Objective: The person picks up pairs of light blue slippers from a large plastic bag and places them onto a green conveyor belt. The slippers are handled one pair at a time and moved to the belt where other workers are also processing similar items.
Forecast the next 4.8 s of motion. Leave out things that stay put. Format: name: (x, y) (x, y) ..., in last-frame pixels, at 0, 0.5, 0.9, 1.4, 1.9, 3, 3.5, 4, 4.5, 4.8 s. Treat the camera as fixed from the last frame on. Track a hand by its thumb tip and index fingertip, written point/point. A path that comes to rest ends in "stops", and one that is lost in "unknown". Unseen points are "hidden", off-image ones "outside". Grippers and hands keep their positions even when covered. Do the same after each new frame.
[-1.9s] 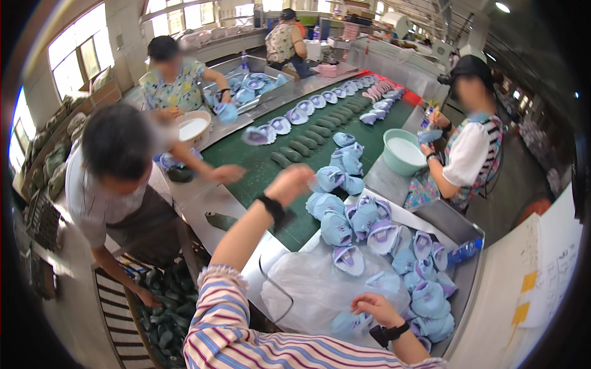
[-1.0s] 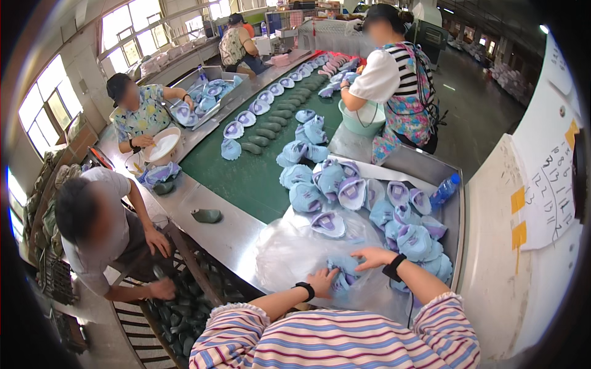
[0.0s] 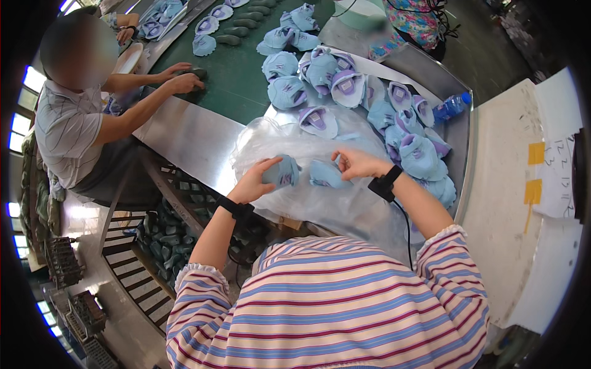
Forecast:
large clear plastic bag: (309, 171) (309, 171) (319, 167) (335, 175) (339, 176) (319, 186) stops
light blue slipper upper: (282, 172) (292, 168) (289, 168) (290, 166) (275, 165) (251, 96) (242, 80) (234, 66) stops
light blue slipper upper: (328, 173) (318, 185) (322, 184) (422, 219) stops
light blue slipper upper: (349, 143) (349, 143) (349, 143) (349, 143) (348, 168) (356, 205) (374, 169) (290, 134) (287, 153) (264, 164)
light blue slipper upper: hidden hidden hidden hidden hidden hidden hidden (344, 188) (340, 196) (338, 200)
left hand: (275, 180)/(282, 163) (284, 168)/(292, 155) (285, 171)/(295, 162) (287, 167)/(283, 161) (258, 148)/(268, 138) (226, 84)/(236, 84) (310, 121)/(310, 101) (279, 161)/(269, 137) (276, 167)/(267, 147) (274, 182)/(264, 163)
right hand: (342, 177)/(333, 161) (339, 199)/(319, 184) (336, 183)/(319, 174) (360, 144)/(358, 131) (362, 158)/(348, 157) (355, 189)/(350, 189) (364, 160)/(358, 159) (334, 159)/(327, 154) (336, 187)/(327, 180) (344, 189)/(333, 181)

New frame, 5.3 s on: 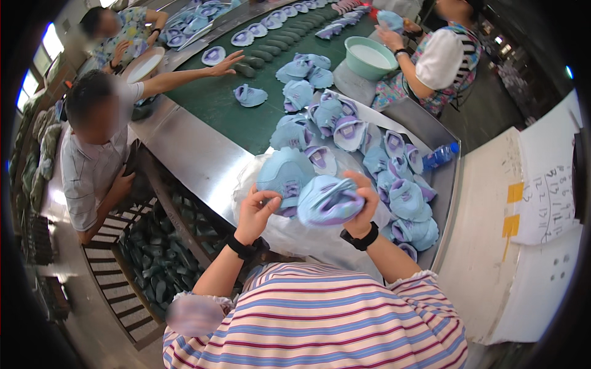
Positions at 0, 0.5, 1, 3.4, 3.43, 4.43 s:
large clear plastic bag: (309, 226) (309, 226) (303, 209) outside outside outside
light blue slipper upper: (284, 177) (264, 158) (189, 68) hidden hidden hidden
light blue slipper upper: (329, 200) (273, 175) (198, 68) hidden hidden hidden
left hand: (279, 201)/(280, 196) (253, 157)/(252, 149) (188, 73)/(170, 70) (392, 365)/(401, 364) (404, 364)/(410, 365) outside
right hand: (339, 199)/(359, 188) (321, 211)/(319, 189) (342, 242)/(335, 242) outside outside outside

